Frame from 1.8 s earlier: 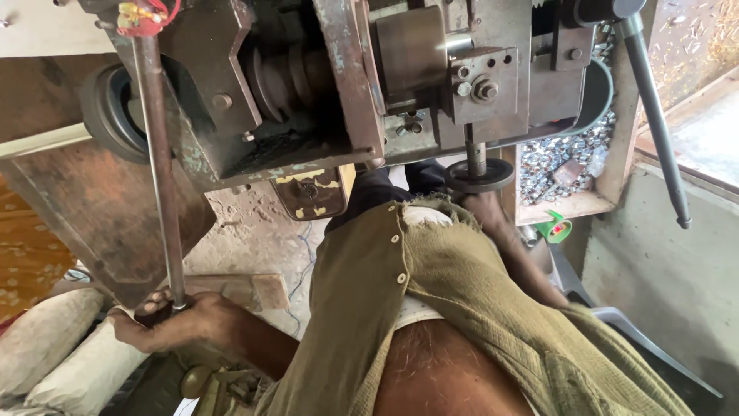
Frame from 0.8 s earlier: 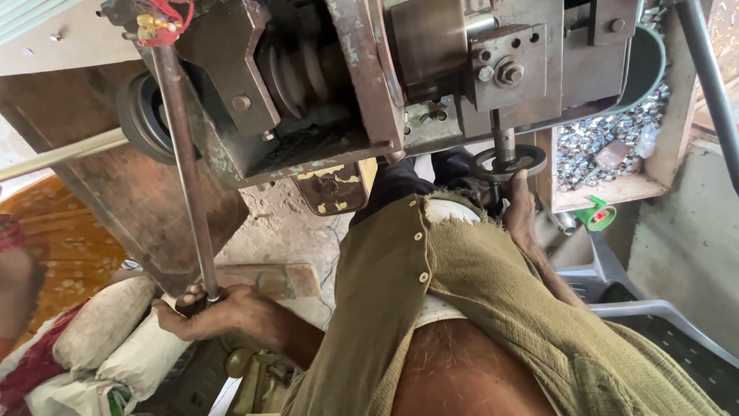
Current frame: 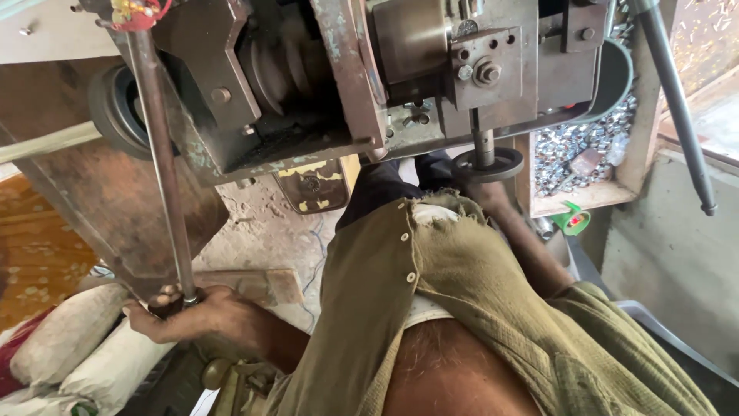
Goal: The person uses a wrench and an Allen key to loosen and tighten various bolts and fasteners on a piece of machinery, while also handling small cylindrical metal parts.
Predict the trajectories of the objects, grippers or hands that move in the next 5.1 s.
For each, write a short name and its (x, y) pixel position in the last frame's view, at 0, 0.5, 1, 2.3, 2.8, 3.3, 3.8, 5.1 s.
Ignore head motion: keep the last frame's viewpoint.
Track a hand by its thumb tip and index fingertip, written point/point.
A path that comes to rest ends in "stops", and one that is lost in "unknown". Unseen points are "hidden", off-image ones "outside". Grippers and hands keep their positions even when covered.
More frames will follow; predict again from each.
long steel lever with ball end: (166, 168) (154, 174) (162, 170) (146, 197) (131, 189) (156, 201) (159, 219) (163, 212)
black handwheel: (487, 164) (478, 164) (475, 161) (458, 160) stops
dark lever with round hub: (678, 110) (678, 110) (678, 110) (678, 110) (678, 110) (678, 110) (626, 121) outside
small metal cylinder sleeve: hidden hidden hidden (503, 11) (493, 104) (469, 97) (483, 95) (483, 95)
left hand: (131, 312)/(137, 291) (120, 313)/(136, 302) (143, 302)/(147, 292) (138, 290)/(150, 279) (136, 285)/(149, 275) (181, 263)/(178, 252) (188, 263)/(173, 252) (167, 289)/(154, 280)
right hand: (464, 172)/(464, 167) (487, 167)/(479, 160) (483, 175)/(483, 163) (510, 19)/(507, 13) (514, 114)/(505, 99) (467, 94)/(476, 88) (609, 174)/(635, 171) outside

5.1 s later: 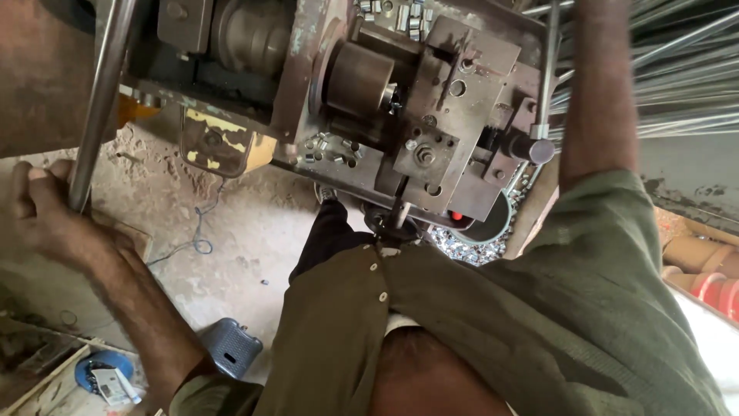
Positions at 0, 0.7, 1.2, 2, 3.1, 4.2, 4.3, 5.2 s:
long steel lever with ball end: (102, 98) hidden hidden hidden (117, 100) stops
dark lever with round hub: (550, 64) (498, 109) stops
left hand: (31, 176)/(19, 159) (41, 176)/(61, 173) (14, 163)/(43, 167) outside/(34, 177) (386, 141)/(394, 122) (383, 168)/(399, 174) (378, 162)/(394, 174) (389, 151)/(397, 130)
right hand: outside (634, 133)/(634, 118) (440, 206)/(442, 205) (446, 185)/(441, 185) (375, 182)/(368, 180) (400, 170)/(376, 177) (394, 165)/(370, 181) (362, 212)/(356, 197)

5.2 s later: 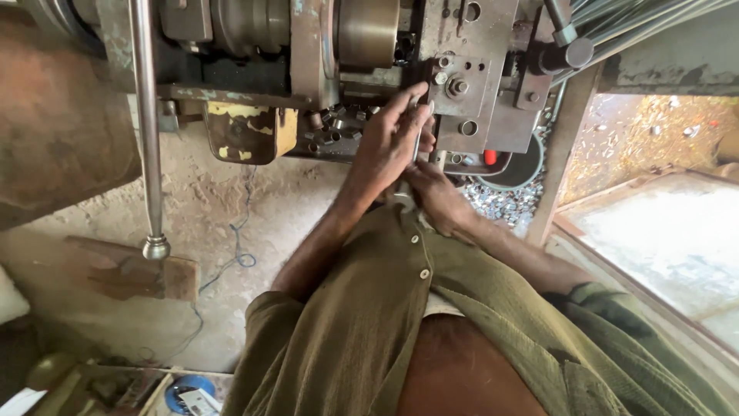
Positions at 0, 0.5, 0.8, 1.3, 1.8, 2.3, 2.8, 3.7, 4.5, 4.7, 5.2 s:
silver open-ended wrench: (416, 148) (417, 98) (421, 97) (420, 96) (422, 96) (397, 111) (427, 134) (504, 104) (482, 95) stops
left hand: (427, 113)/(428, 88) (432, 83)/(433, 74) (435, 84)/(426, 70) (435, 84)/(425, 70) (437, 83)/(430, 68) (391, 138)/(375, 103) (423, 163)/(418, 142) (443, 95)/(428, 79) (449, 93)/(432, 99) (449, 89)/(431, 98) (415, 177)/(404, 184)
right hand: (407, 185)/(397, 170) (382, 138)/(369, 131) (380, 133)/(370, 130) (368, 136)/(364, 128) (377, 136)/(366, 131) (425, 112)/(383, 133) (428, 134)/(415, 145) (500, 116)/(498, 116) (545, 140)/(544, 137) (542, 163)/(541, 162) (470, 134)/(476, 131)

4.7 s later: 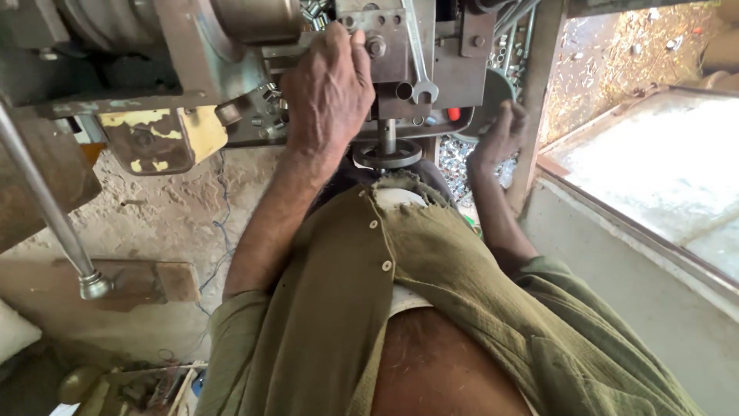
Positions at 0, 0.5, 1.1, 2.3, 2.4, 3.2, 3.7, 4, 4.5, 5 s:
left hand: (359, 34)/(345, 49) (345, 142)/(337, 152) (347, 65)/(337, 15) (353, 41)/outside (352, 39)/outside (349, 37)/outside (353, 34)/outside (347, 29)/outside (349, 36)/outside (351, 34)/outside
right hand: (502, 106)/(502, 104) (420, 84)/(429, 81) (457, 127)/(471, 110) outside outside outside outside outside outside outside

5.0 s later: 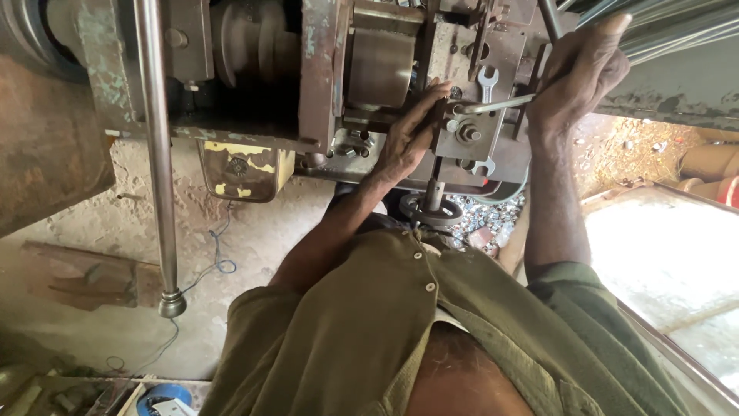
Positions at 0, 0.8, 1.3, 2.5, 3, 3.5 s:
steel Allen key: (505, 103) (481, 83) (479, 85) (498, 105) (477, 93) (496, 111)
right hand: (615, 41)/(560, 71) outside/(530, 9) outside/(509, 13) (515, 104)/(533, 113) (491, 41)/(498, 52) (506, 114)/(523, 113)

